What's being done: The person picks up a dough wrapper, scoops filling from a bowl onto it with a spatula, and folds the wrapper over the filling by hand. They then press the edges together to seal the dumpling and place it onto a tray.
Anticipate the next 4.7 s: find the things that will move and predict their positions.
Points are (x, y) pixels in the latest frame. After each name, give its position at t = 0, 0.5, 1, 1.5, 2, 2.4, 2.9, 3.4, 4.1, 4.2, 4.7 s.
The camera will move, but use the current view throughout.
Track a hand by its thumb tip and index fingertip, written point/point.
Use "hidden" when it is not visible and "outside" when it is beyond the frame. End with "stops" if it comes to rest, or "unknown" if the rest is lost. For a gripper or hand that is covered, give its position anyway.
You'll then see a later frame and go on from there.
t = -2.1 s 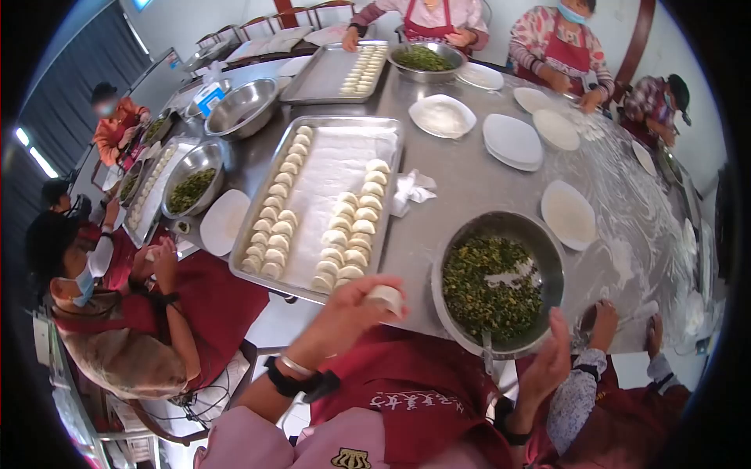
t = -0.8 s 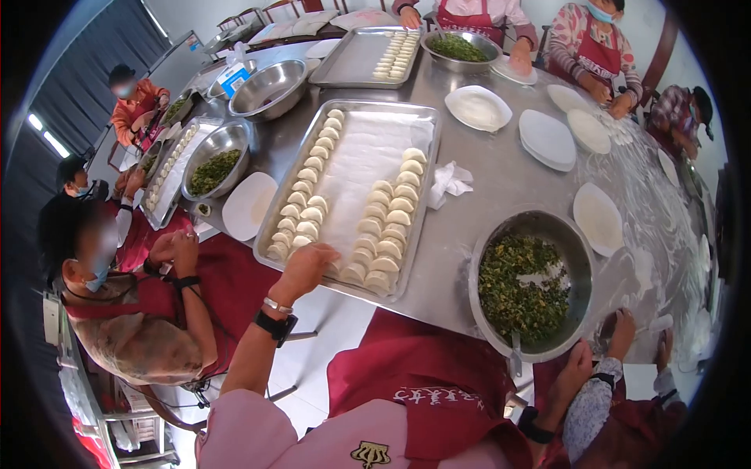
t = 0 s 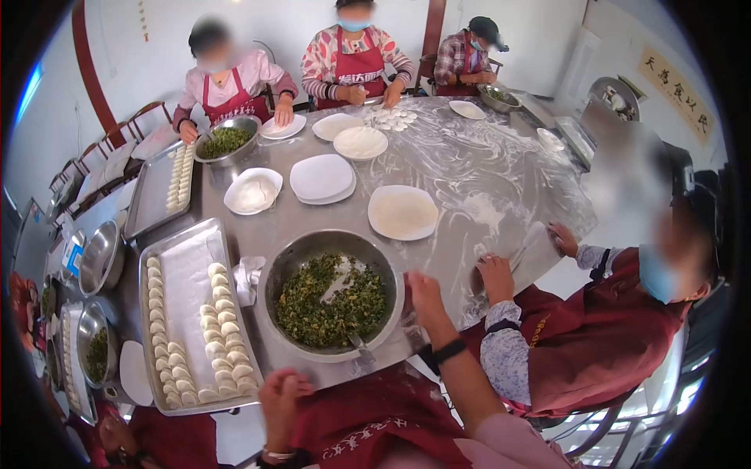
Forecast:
steel bowl of green filling: (331, 294) (333, 293) (309, 258) (305, 256) stops
white square plate: (402, 212) (403, 209) (413, 269) (365, 341) (334, 365) (379, 357) (415, 269) (386, 358) (392, 218) stops
pile of dough wrappers: (404, 213) (402, 211) (412, 269) (373, 336) (300, 350) (309, 340) (302, 339) (301, 345) stops
round dough wrapper: hidden hidden hidden hidden hidden (349, 364) (394, 246) (363, 348) (313, 399) (303, 407) (302, 420)
left hand: (290, 377)/(293, 372) (315, 349)/(323, 343) (292, 307)/(307, 303) (378, 371)/(374, 346) (334, 351)/(322, 328) (314, 345)/(301, 325) (308, 374)/(298, 358) (354, 347)/(363, 346) (293, 393)/(301, 390) (284, 400)/(292, 395) (290, 415)/(295, 408)
right hand: (408, 274)/(404, 284) (417, 230)/(413, 234) (420, 300)/(418, 300) (393, 374)/(389, 370) (373, 378)/(368, 378) (427, 364)/(423, 365) (433, 294)/(432, 296) (437, 369)/(433, 369) (413, 280)/(408, 278) (395, 286)/(386, 287) (337, 292)/(332, 300)

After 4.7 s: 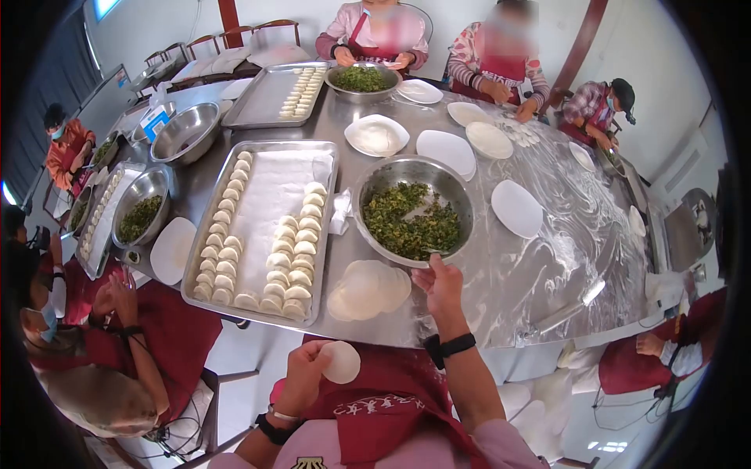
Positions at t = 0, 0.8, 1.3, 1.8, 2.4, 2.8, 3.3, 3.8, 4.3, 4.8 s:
steel bowl of green filling: (413, 211) (412, 209) (412, 209) (413, 209) (447, 279) (443, 287) stops
metal filling spatula: (437, 262) (437, 262) (437, 262) (437, 262) (437, 262) (478, 345) (477, 331) (486, 297) (471, 257) (451, 301)
round dough wrapper: (339, 361) hidden hidden hidden hidden (357, 285) (366, 316) (385, 329) stops
left hand: (331, 352)/(338, 347) (366, 296)/(357, 272) (358, 321)/(346, 290) (364, 328)/(360, 297) (366, 293)/(356, 278) (354, 289)/(351, 284) (360, 309)/(368, 297) (377, 320)/(388, 313) stops
right hand: (433, 256)/(424, 262) (385, 299)/(398, 277) (354, 278)/(357, 262) (423, 250)/(410, 256) (461, 335)/(451, 333) (477, 358)/(499, 341) (467, 334)/(469, 329) (491, 299)/(493, 296) (475, 245)/(475, 241) (454, 300)/(454, 298)

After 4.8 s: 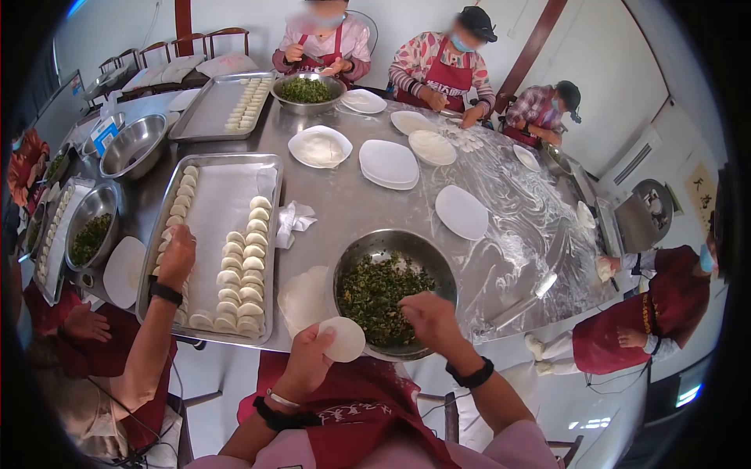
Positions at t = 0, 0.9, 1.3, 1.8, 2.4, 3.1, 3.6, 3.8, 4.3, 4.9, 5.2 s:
metal filling spatula: (402, 307) (442, 289) (425, 285) (410, 277) (408, 272) (389, 254) (383, 264) (401, 254) (443, 276) (440, 309) (429, 328)
right hand: (406, 306)/(405, 303) (458, 285)/(454, 282) (436, 294)/(434, 292) (432, 271)/(425, 275) (428, 262)/(423, 265) (408, 249)/(405, 248) (400, 260)/(396, 261) (417, 250)/(417, 248) (455, 274)/(454, 273) (458, 320)/(454, 313) (439, 333)/(437, 324)

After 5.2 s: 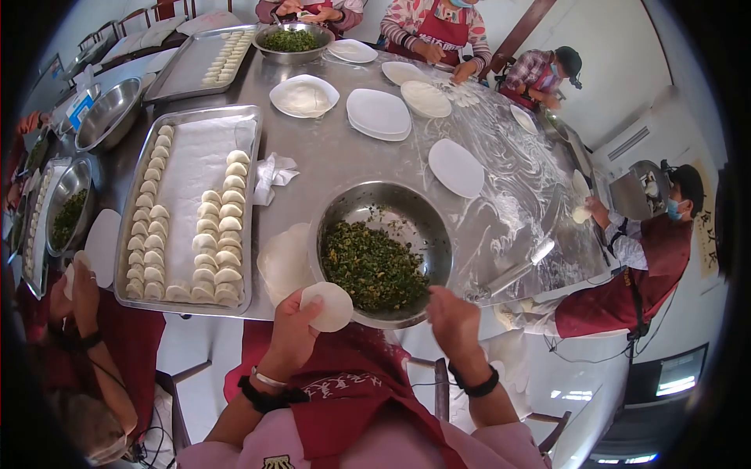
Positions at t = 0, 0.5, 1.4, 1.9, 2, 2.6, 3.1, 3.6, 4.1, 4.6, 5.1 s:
metal filling spatula: (422, 295) (427, 280) (410, 250) (406, 252) (404, 252) (399, 255) (388, 275) (393, 272) (415, 250) (409, 250) (407, 257)
round dough wrapper: (326, 306) (329, 303) (334, 297) (333, 293) (331, 288) (323, 269) (350, 254) (351, 261) (337, 263) (333, 262) (345, 260)
left hand: (319, 299)/(328, 289) (321, 295)/(332, 282) (327, 289)/(334, 278) (323, 280)/(334, 271) (320, 276)/(331, 267) (312, 260)/(324, 250) (330, 239)/(350, 231) (329, 242)/(353, 237) (313, 247)/(336, 242) (310, 245)/(331, 240) (323, 242)/(346, 236)
right hand: (434, 301)/(431, 291) (439, 283)/(439, 278) (425, 245)/(422, 246) (427, 245)/(422, 246) (426, 246)/(421, 246) (423, 251)/(417, 251) (406, 281)/(402, 273) (431, 269)/(416, 268) (456, 246)/(445, 247) (430, 242)/(423, 244) (439, 255)/(428, 255)

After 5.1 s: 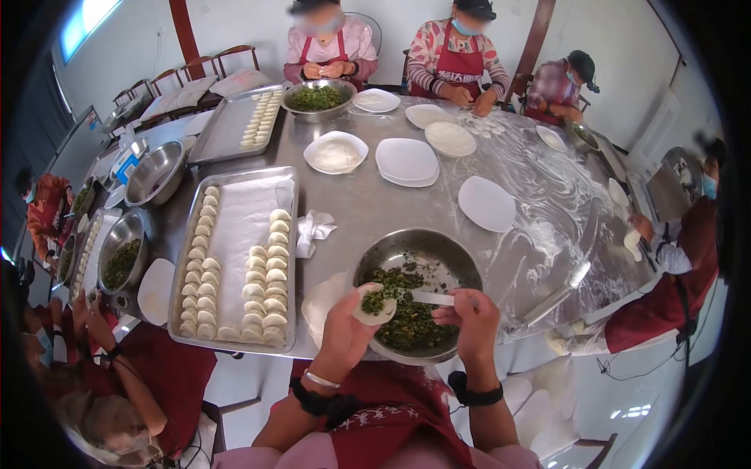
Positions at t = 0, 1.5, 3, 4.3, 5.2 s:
metal filling spatula: (429, 298) (427, 323) (457, 336) (477, 337) (477, 337)
round dough wrapper: (374, 304) (387, 334) (390, 330) (391, 338) (402, 327)
left hand: (353, 289)/(374, 283) (369, 315)/(395, 314) (371, 316)/(395, 311) (402, 344)/(406, 320) (405, 335)/(405, 313)
right hand: (459, 294)/(450, 294) (458, 311)/(447, 313) (471, 335)/(473, 335) (405, 336)/(410, 322) (412, 332)/(417, 324)

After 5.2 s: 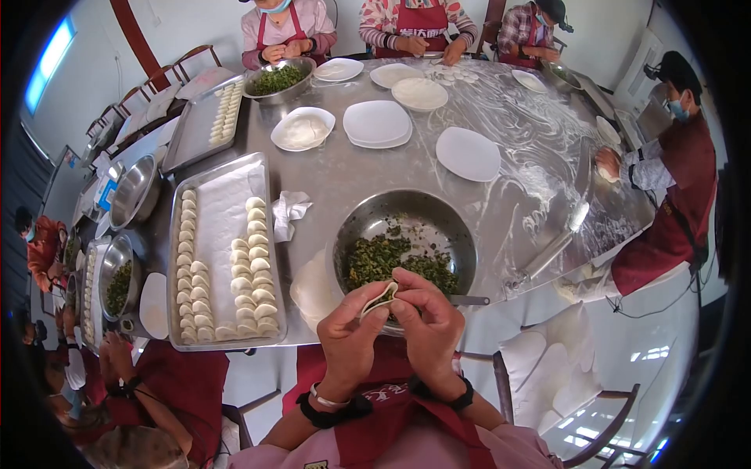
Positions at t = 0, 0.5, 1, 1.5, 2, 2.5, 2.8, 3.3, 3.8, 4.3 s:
round dough wrapper: (380, 300) (389, 304) (384, 314) (382, 320) (381, 324) (384, 314) (384, 319) stops
left hand: (384, 309)/(381, 285) (388, 314)/(388, 287) (387, 321)/(387, 296) (381, 327)/(387, 298) (384, 332)/(389, 293) (388, 328)/(384, 292) (389, 333)/(389, 297) stops
right hand: (391, 305)/(395, 295) (394, 309)/(398, 287) (392, 317)/(396, 307) (388, 326)/(391, 309) (390, 327)/(391, 310) (395, 318)/(399, 307) (394, 320)/(399, 309) (392, 323)/(397, 307) (387, 326)/(392, 310) (383, 328)/(387, 320)

